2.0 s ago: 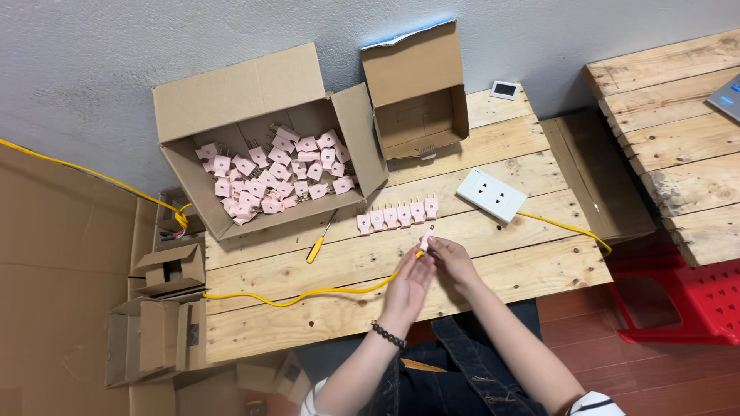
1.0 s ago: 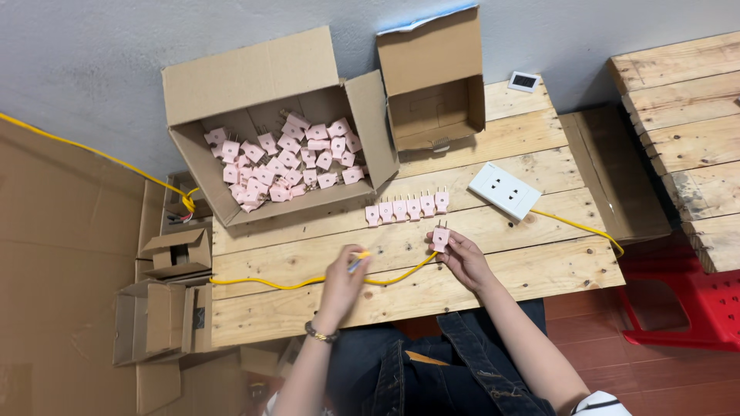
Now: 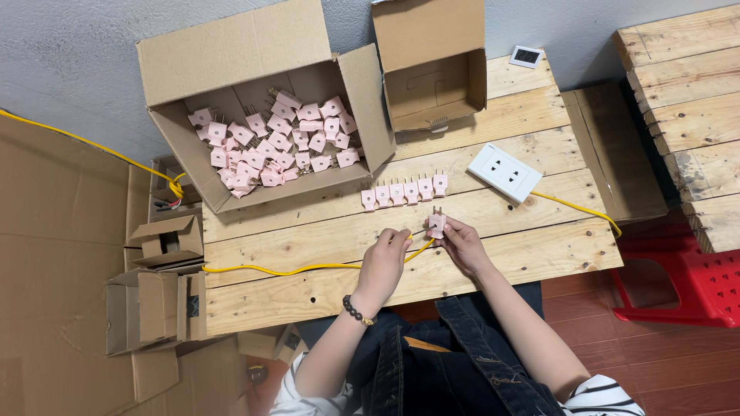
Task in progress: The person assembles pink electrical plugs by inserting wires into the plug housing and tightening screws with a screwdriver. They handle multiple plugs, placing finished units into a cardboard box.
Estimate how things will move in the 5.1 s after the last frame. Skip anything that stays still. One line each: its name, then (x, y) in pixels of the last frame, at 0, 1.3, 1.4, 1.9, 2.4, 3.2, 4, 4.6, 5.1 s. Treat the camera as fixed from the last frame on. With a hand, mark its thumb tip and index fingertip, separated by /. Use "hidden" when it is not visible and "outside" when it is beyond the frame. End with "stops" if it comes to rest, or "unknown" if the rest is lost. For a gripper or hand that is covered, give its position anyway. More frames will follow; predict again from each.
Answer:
left hand: (407, 241)/(408, 235) (396, 238)/(400, 231) (396, 227)/(393, 239) (404, 243)/(404, 221) (395, 229)/(396, 230) (399, 223)/(394, 240) (402, 226)/(402, 226) (404, 223)/(400, 233) (404, 235)/(403, 224)

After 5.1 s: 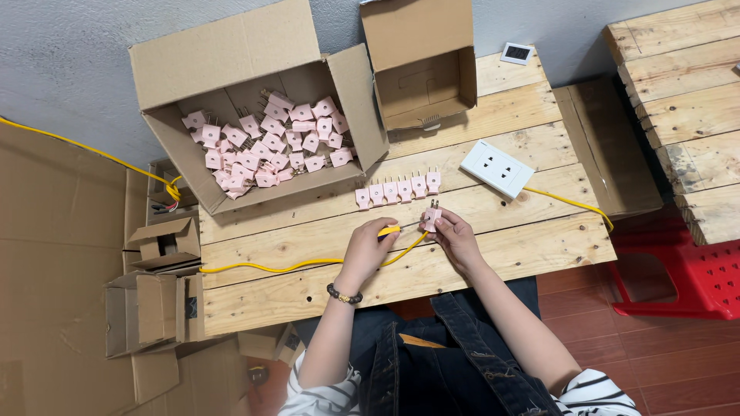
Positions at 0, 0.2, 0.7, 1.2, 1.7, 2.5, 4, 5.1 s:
yellow and blue screwdriver: (397, 229) (393, 232) (397, 242) (382, 238) (399, 253) (398, 256) (401, 261) (395, 233)
pink plug housing base half: (432, 220) (433, 219) (432, 220) (431, 220) (431, 222) (455, 207) stops
pink plug housing cover half: (430, 220) (430, 219) (426, 221) (412, 214) (372, 225) stops
left hand: (397, 233)/(396, 222) (392, 235)/(392, 226) (397, 245)/(396, 238) (376, 245)/(377, 237) (403, 263)/(397, 257) (394, 264)/(394, 259) (396, 267)/(396, 261) (392, 239)/(393, 229)
right hand: (435, 219)/(432, 205) (434, 219)/(430, 208) (428, 217)/(428, 212) (428, 217)/(427, 212) (428, 217)/(427, 212) (453, 213)/(457, 193) (427, 213)/(423, 212) (435, 214)/(431, 209)

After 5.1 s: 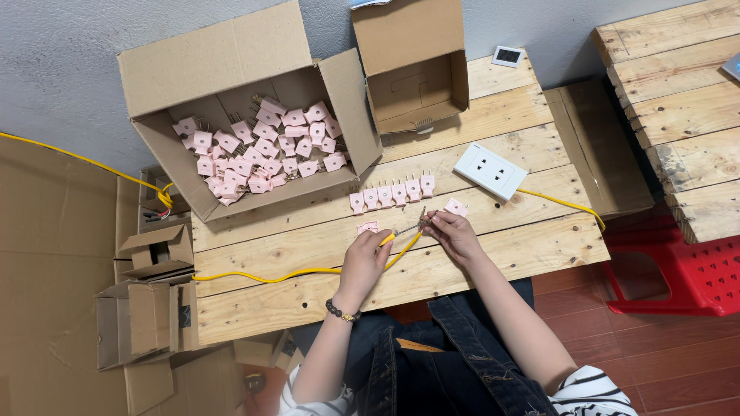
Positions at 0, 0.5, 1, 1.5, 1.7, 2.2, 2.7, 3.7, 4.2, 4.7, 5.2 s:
yellow and blue screwdriver: (392, 237) (387, 234) (394, 237) (390, 238) (399, 257) (402, 255) (401, 256) (404, 262) (388, 245) stops
left hand: (389, 243)/(390, 233) (387, 241)/(393, 232) (390, 233)/(392, 239) (389, 238)/(388, 242) (403, 264)/(398, 259) (399, 265)/(397, 259) (397, 265)/(396, 259) (398, 268)/(398, 261) (387, 248)/(387, 241) (384, 246)/(393, 234) (387, 247)/(394, 235)

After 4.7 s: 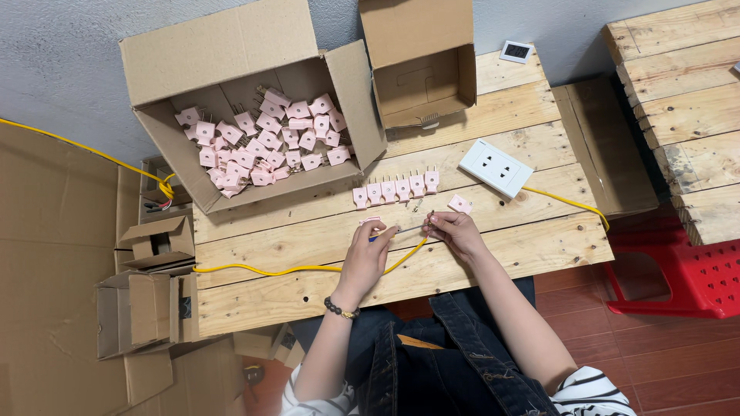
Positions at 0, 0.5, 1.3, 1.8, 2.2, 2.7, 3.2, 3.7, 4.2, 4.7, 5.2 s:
yellow and blue screwdriver: (391, 233) (394, 235) (391, 237) (408, 251) (406, 250) (347, 233) (338, 221) stops
pink plug housing base half: (460, 205) (460, 205) (460, 205) (460, 205) (460, 205) (460, 205) (460, 205) (460, 205) (456, 208) (436, 249) (440, 260)
metal plug pin: (430, 218) (429, 219) (431, 217) (435, 220) (441, 222) (447, 229) (436, 238) (429, 246) (420, 250) (422, 245) (428, 255)
left hand: (387, 242)/(396, 229) (390, 242)/(398, 230) (400, 244)/(393, 238) (404, 259)/(405, 251) (404, 254)/(402, 251) (354, 234)/(348, 234) (361, 239)/(339, 217) (423, 251)/(427, 249) (412, 252)/(417, 250) (413, 249)/(421, 245) (418, 252)/(424, 257)
right hand: (430, 218)/(427, 214) (428, 218)/(427, 214) (431, 214)/(429, 211) (435, 212)/(431, 215) (443, 211)/(437, 214) (448, 223)/(450, 218) (438, 237)/(438, 232) (435, 240)/(436, 233) (446, 211)/(457, 197) (433, 255)/(421, 250) (430, 268)/(419, 255)

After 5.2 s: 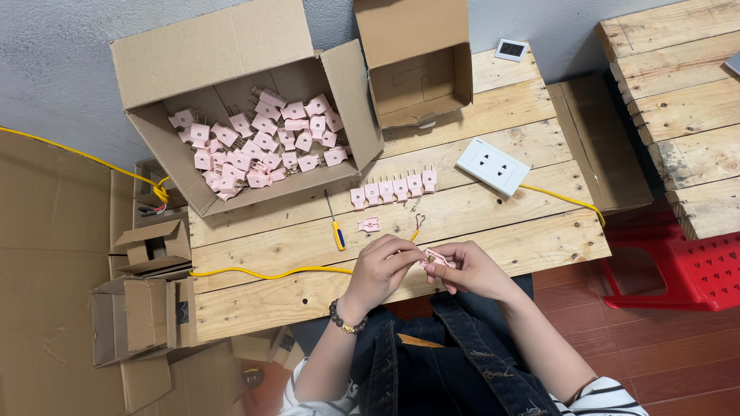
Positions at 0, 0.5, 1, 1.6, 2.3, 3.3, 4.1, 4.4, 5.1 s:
yellow and blue screwdriver: (335, 223) (335, 223) (336, 222) (391, 275) (402, 277) (404, 273) (402, 275) (402, 272) (348, 232)
pink plug housing base half: (437, 260) (435, 263) (440, 256) (449, 246) (453, 245) (454, 243) (452, 243) (452, 243) (465, 233)
metal plug pin: (425, 255) (425, 256) (433, 246) (441, 236) (445, 235) (445, 233) (444, 232) (444, 232) (458, 223)
left hand: (415, 253)/(422, 258) (413, 254)/(423, 259) (344, 245)/(328, 226) (388, 289)/(384, 275) (395, 283)/(396, 278) (404, 284)/(396, 272) (399, 285)/(383, 257) (397, 281)/(390, 268) (340, 236)/(347, 229)
right hand: (427, 269)/(416, 256) (427, 268)/(416, 263) (436, 256)/(425, 255) (440, 248)/(435, 259) (450, 249)/(442, 243) (450, 248)/(447, 231) (447, 247)/(446, 231) (449, 248)/(446, 231) (458, 237)/(459, 220)

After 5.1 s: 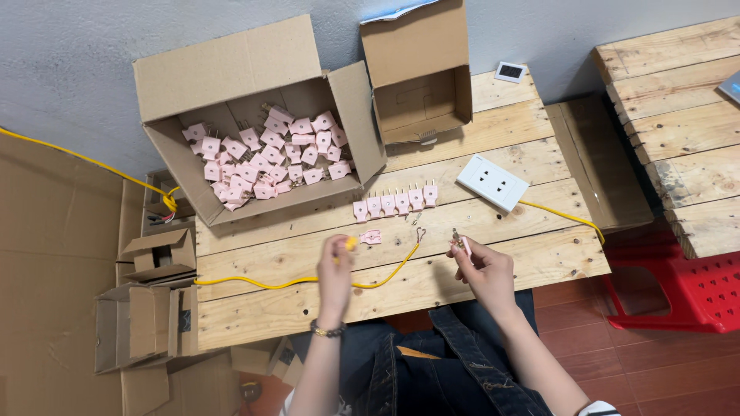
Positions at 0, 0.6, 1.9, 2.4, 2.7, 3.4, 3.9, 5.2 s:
yellow and blue screwdriver: (349, 243) (315, 234) (315, 234) (315, 234) (315, 234) (315, 234) (322, 238) (389, 290)
pink plug housing base half: (464, 246) (470, 247) (444, 265) (432, 284) (434, 280) (431, 275) (432, 273) (442, 263)
metal plug pin: (416, 218) (416, 218) (398, 239) (420, 276) (421, 273) (419, 269) (421, 267) (432, 254)
metal plug pin: (457, 236) (468, 235) (442, 254) (425, 270) (426, 269) (427, 265) (429, 263) (441, 253)
left hand: (342, 247)/(348, 240) (347, 242)/(346, 229) (394, 242)/(397, 234) (408, 276)/(420, 278) (403, 277)/(420, 282) (337, 242)/(335, 230) (322, 245)/(316, 235) (384, 302)/(381, 292)
right hand: (457, 250)/(458, 233) (463, 246)/(463, 234) (436, 270)/(431, 259) (419, 298)/(412, 278) (418, 288)/(413, 283) (422, 279)/(415, 276) (426, 276)/(416, 271) (432, 267)/(430, 264)

